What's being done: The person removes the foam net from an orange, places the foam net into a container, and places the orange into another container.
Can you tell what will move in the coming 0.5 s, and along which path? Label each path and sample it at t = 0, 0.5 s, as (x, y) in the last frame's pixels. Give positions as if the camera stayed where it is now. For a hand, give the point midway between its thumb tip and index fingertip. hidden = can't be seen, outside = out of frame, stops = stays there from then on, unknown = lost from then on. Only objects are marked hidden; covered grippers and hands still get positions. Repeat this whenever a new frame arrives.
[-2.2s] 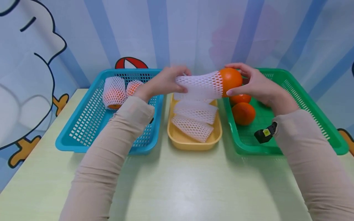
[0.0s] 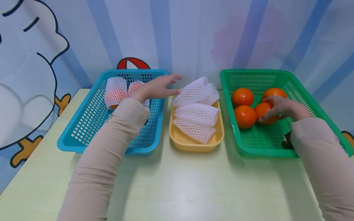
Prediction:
left hand: (181, 87) (168, 86)

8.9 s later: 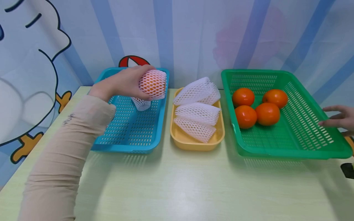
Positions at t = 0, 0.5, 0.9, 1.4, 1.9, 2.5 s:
orange: (152, 84) (155, 83) (160, 83) (166, 83) (171, 82) (178, 82)
white foam net: (153, 84) (157, 83) (161, 83) (167, 83) (172, 82) (179, 82)
left hand: (156, 86) (159, 86) (163, 86) (169, 86) (174, 85) (180, 85)

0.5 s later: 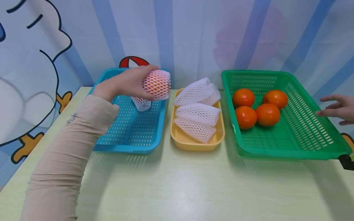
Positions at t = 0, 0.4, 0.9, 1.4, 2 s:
orange: (155, 84) (160, 84) (166, 83) (171, 83) (178, 82)
white foam net: (157, 84) (162, 84) (167, 83) (172, 83) (179, 82)
left hand: (160, 86) (164, 87) (170, 86) (174, 86) (180, 85)
right hand: (309, 104) (301, 96) (289, 92) (273, 89) (257, 86)

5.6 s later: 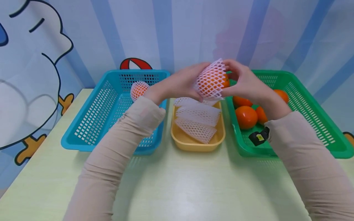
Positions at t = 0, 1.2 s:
orange: (213, 81) (244, 80)
white foam net: (211, 81) (200, 116)
left hand: (208, 85) (196, 112)
right hand: (214, 82) (239, 79)

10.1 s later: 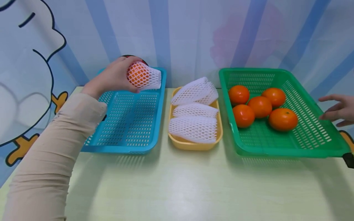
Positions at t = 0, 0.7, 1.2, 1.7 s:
orange: (138, 75) (148, 75) (156, 77) (165, 78)
white foam net: (144, 77) (154, 77) (163, 78) (171, 79)
left hand: (144, 80) (153, 78) (160, 79) (168, 81)

